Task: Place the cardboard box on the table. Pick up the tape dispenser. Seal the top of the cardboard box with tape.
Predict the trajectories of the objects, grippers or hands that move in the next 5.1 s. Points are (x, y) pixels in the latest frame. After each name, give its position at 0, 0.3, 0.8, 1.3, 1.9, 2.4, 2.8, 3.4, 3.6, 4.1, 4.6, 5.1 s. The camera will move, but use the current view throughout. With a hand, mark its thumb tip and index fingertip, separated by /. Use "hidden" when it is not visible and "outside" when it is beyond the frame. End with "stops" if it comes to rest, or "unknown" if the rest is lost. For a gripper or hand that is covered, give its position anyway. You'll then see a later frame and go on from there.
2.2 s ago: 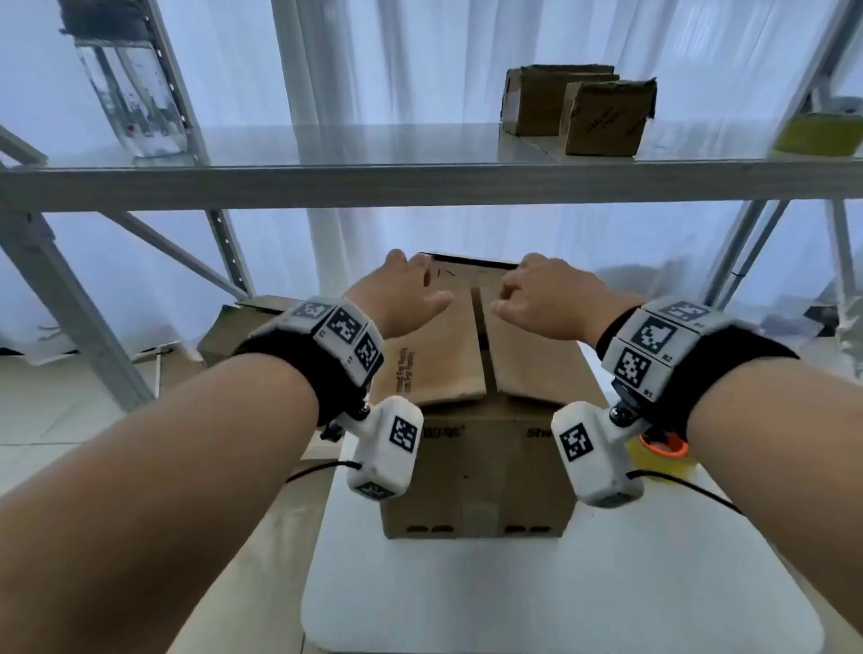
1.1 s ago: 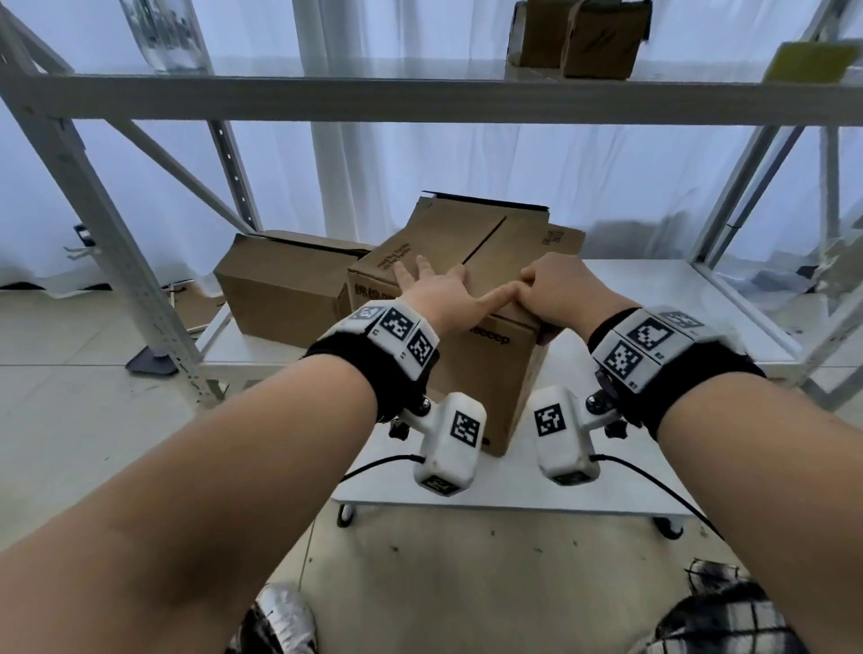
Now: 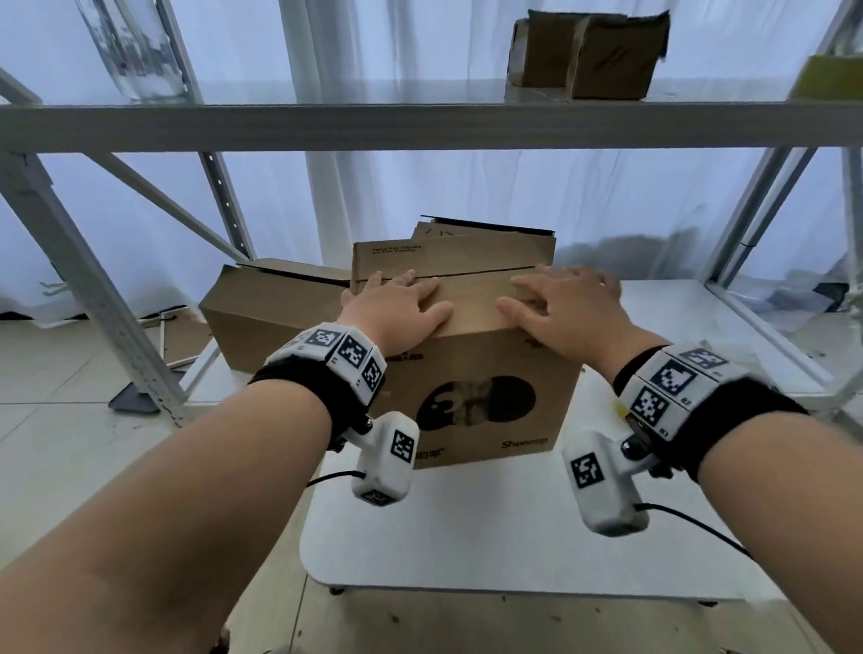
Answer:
large printed cardboard box: (468, 351) (461, 339) (464, 341) (464, 341) (464, 341) (464, 341) (464, 341) (456, 344) (456, 349) (511, 395) stops
orange and blue tape dispenser: (661, 402) (661, 402) (661, 402) (661, 402) (660, 426) (672, 357) (526, 264) (457, 227) (456, 229) (471, 248) (463, 258) (455, 260)
left hand: (450, 305)/(438, 279) (438, 294)/(434, 271) (609, 316)/(596, 307) (644, 381)/(638, 375) (636, 397)/(637, 391) (659, 358)/(600, 302) (508, 269)/(469, 224) (406, 274)/(391, 245) (408, 279)/(393, 258) (437, 321)/(431, 298) (352, 181)/(389, 233) (362, 230)/(372, 248)
right hand: (500, 305)/(511, 284) (502, 302)/(519, 277) (603, 336)/(602, 324) (689, 398)/(699, 378) (684, 421)/(705, 394) (680, 348)/(720, 333) (534, 259)/(565, 224) (471, 227)/(487, 186) (456, 227)/(481, 185) (481, 257)/(481, 201) (484, 256)/(464, 208) (473, 256)/(451, 210)

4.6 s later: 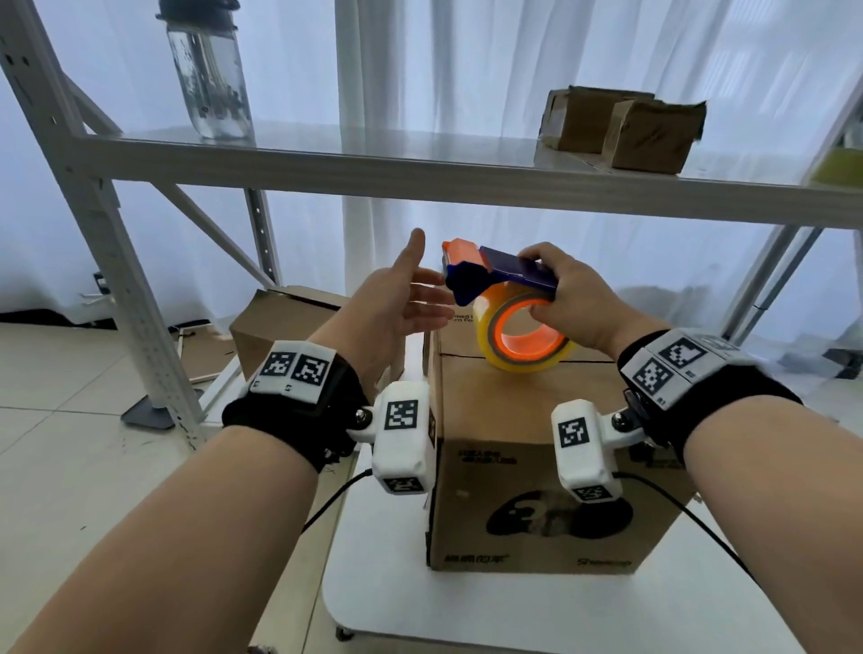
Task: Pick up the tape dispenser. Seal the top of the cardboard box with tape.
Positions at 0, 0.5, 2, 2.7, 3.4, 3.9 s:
orange and blue tape dispenser: (515, 310) (507, 312) (520, 307) (521, 305) (564, 299) (531, 311)
left hand: (421, 233)/(447, 281) (423, 278)/(429, 294) (441, 282)/(442, 290) (449, 275)/(445, 287) (398, 295)/(401, 306) (391, 305)/(395, 326)
right hand: (531, 309)/(515, 262) (521, 308)/(503, 263) (457, 284)/(493, 266) (470, 287)/(495, 256) (501, 300)/(517, 253) (470, 327)/(492, 282)

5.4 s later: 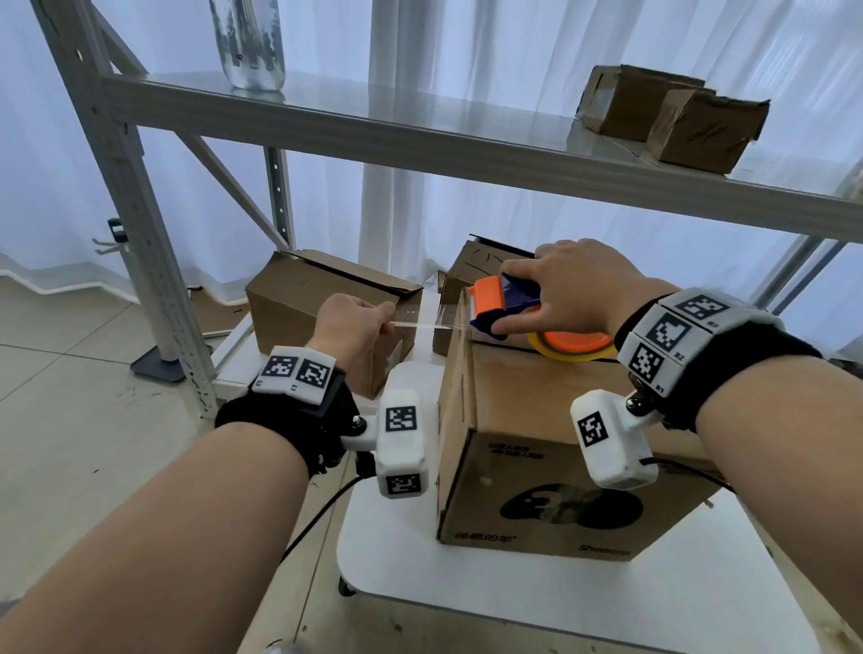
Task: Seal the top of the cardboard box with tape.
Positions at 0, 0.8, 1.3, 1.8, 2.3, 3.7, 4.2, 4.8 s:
orange and blue tape dispenser: (550, 317) (546, 325) (540, 328) (534, 329) (535, 330) (610, 331) (612, 323) (610, 330)
left hand: (391, 300)/(391, 324) (400, 339)/(402, 363) (432, 374)/(440, 401) (421, 370)/(410, 362) (512, 376)/(470, 340) (492, 357)/(479, 319) (537, 368)/(504, 307) (532, 364)/(505, 312)
right hand: (491, 327)/(504, 283) (486, 345)/(501, 297) (484, 347)/(502, 303) (478, 350)/(498, 301) (479, 349)/(499, 303) (559, 346)/(570, 292) (563, 341)/(567, 282) (560, 348)/(568, 295)

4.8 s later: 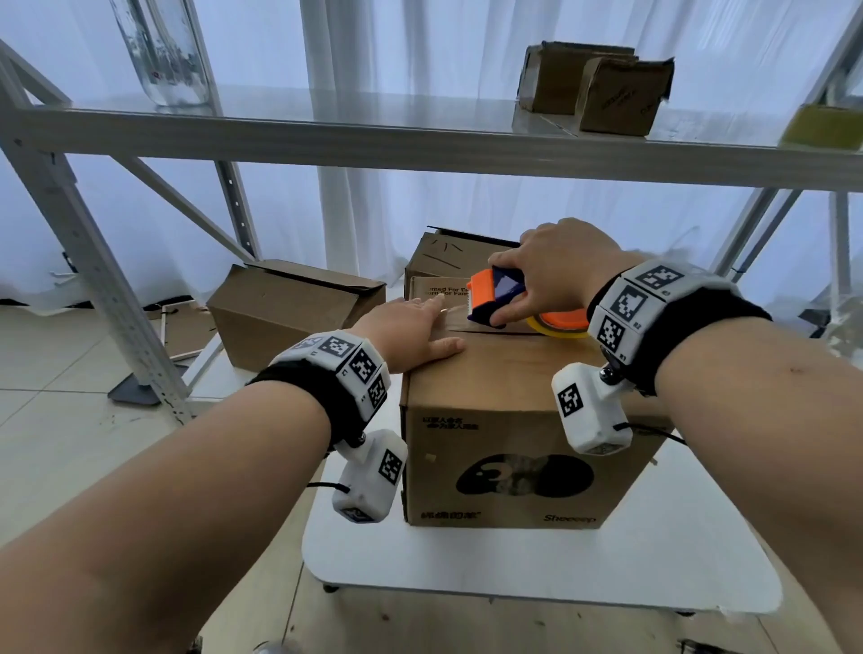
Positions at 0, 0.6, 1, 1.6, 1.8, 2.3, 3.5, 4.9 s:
large printed cardboard box: (519, 402) (520, 401) (523, 402) (505, 404) (472, 406) stops
orange and blue tape dispenser: (535, 299) (528, 301) (550, 286) (537, 283) (503, 287) (495, 291) (517, 302) (513, 306)
left hand: (464, 341)/(440, 295) (491, 349)/(448, 301) (494, 350)/(450, 301) (473, 348)/(435, 300) (445, 342)/(409, 300) (444, 344)/(407, 299) (445, 349)/(407, 303) (428, 351)/(380, 307)
right hand: (486, 322)/(496, 270) (495, 330)/(492, 269) (556, 283)/(533, 240) (567, 267)/(580, 273) (541, 288)/(566, 266) (525, 256)/(521, 236) (512, 272)/(479, 243) (511, 271)/(483, 247)

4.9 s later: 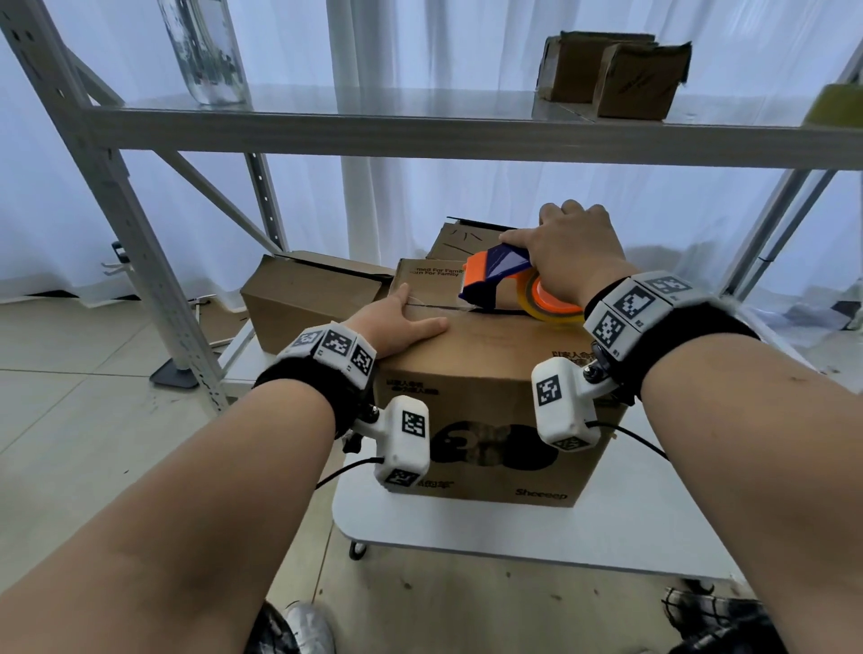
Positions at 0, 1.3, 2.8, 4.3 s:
large printed cardboard box: (492, 380) (465, 385) (457, 389) (470, 385)
orange and blue tape dispenser: (530, 283) (500, 283) (517, 295) (605, 280)
left hand: (450, 325)/(404, 286) (454, 329)/(420, 285) (475, 338)/(456, 295) (480, 336)/(440, 293)
right hand: (528, 249)/(502, 228) (496, 247)/(470, 227) (513, 256)/(485, 252) (607, 244)/(574, 229)

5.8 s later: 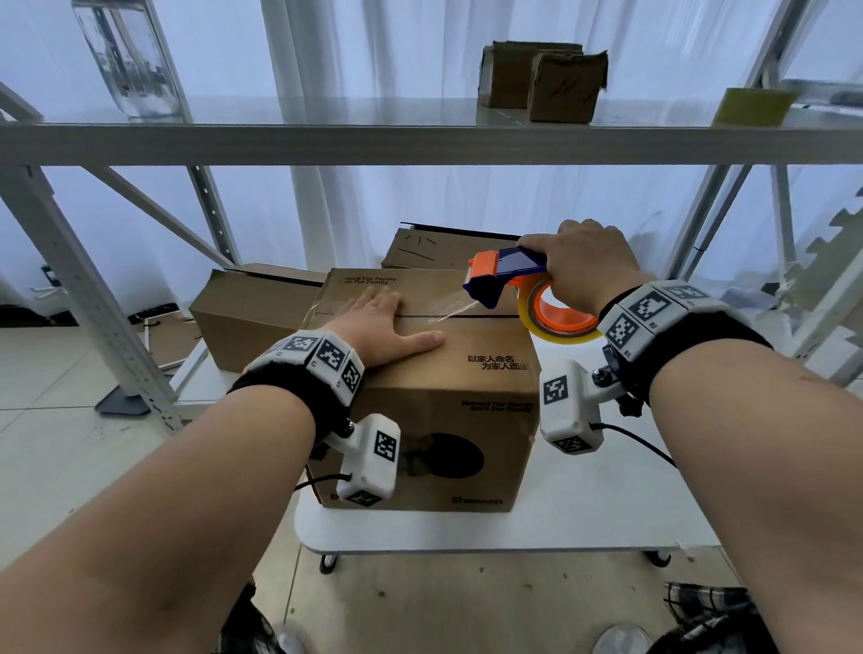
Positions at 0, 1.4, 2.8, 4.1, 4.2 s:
large printed cardboard box: (425, 386) (379, 381) (376, 378) (364, 374) (363, 373)
orange and blue tape dispenser: (542, 291) (499, 290) (517, 302) (536, 310) (550, 308)
left hand: (442, 338)/(404, 298) (419, 327)/(375, 288) (431, 330)/(396, 291) (465, 340)/(424, 295) (466, 338)/(425, 293)
right hand: (543, 263)/(517, 239) (502, 273)/(478, 233) (518, 294)/(500, 264) (533, 307)/(514, 274) (548, 305)/(529, 271)

